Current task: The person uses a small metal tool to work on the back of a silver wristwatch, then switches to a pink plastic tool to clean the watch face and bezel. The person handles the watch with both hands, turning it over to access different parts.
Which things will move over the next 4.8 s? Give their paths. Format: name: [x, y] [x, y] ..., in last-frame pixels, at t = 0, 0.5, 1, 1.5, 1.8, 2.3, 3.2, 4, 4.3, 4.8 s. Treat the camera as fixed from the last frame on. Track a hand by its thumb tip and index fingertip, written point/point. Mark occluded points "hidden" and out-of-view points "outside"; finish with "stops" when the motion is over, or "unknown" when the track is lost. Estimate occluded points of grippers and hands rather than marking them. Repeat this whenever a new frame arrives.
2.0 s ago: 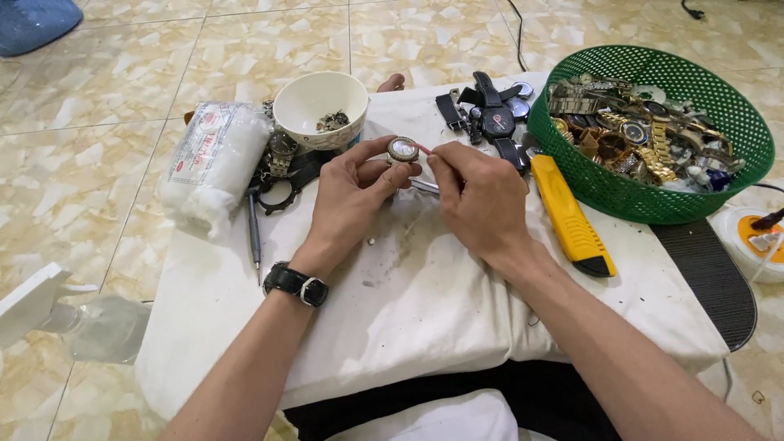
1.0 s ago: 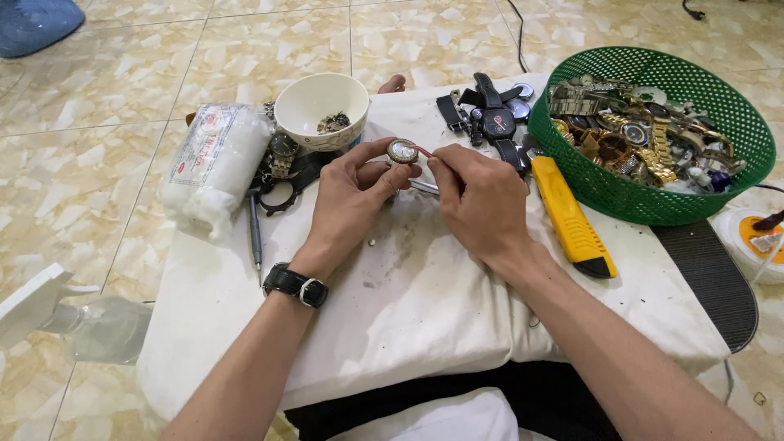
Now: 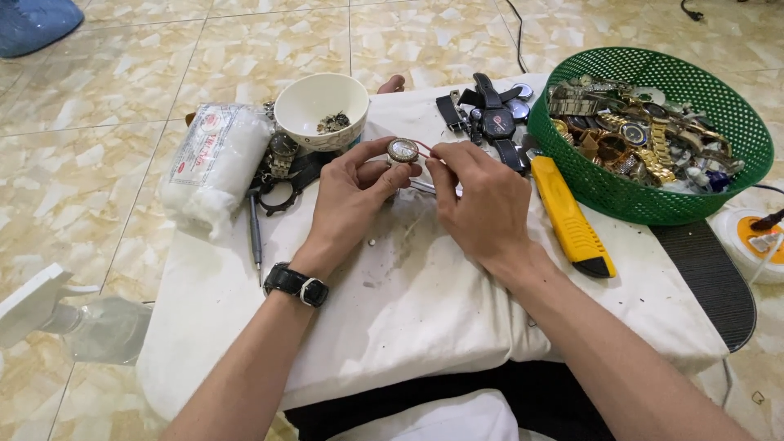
pink tweezers: [431, 154] [433, 154] [434, 156] [435, 156] [436, 156] [438, 157] [438, 162] [439, 169] stops

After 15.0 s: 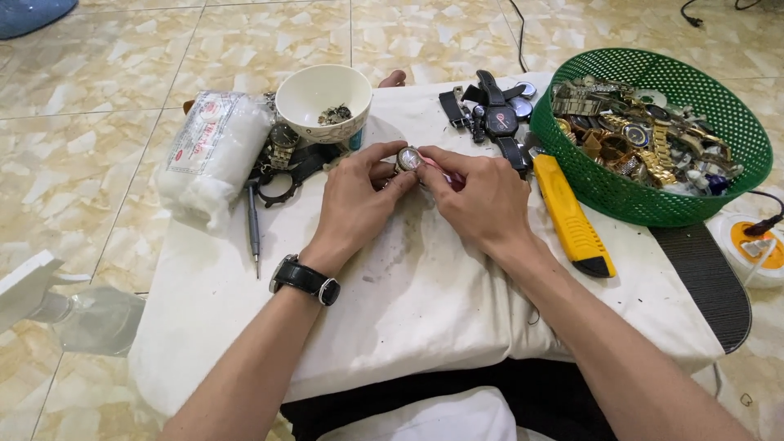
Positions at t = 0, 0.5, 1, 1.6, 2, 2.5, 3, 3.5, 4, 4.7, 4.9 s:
pink tweezers: [440, 170] [440, 171] [443, 156] [434, 152] [432, 154] [432, 154] [432, 154] [430, 155] [434, 152] [452, 147] [446, 158]
left hand: [414, 178]/[406, 147] [413, 177]/[406, 147] [416, 178]/[409, 154] [412, 176]/[408, 152] [412, 177]/[411, 153] [414, 178]/[411, 154] [418, 179]/[412, 156] [414, 179]/[410, 157] [419, 179]/[412, 158] [423, 180]/[416, 163] [421, 185]/[415, 166]
right hand: [431, 167]/[425, 152] [431, 171]/[425, 151] [425, 158]/[425, 134] [429, 153]/[437, 160] [429, 156]/[435, 168] [428, 157]/[433, 167] [432, 154]/[436, 169] [427, 161]/[434, 174] [438, 151]/[443, 167] [421, 153]/[443, 151] [417, 166]/[436, 152]

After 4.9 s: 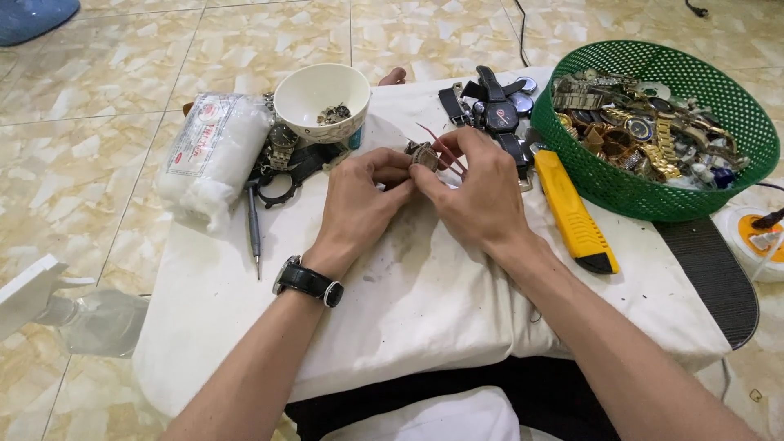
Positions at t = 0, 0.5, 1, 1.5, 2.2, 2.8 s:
right hand: [417, 163]/[436, 149] [419, 168]/[423, 149] [427, 175]/[415, 145] [416, 173]/[424, 147] [427, 178]/[414, 147] [429, 157]/[430, 148]

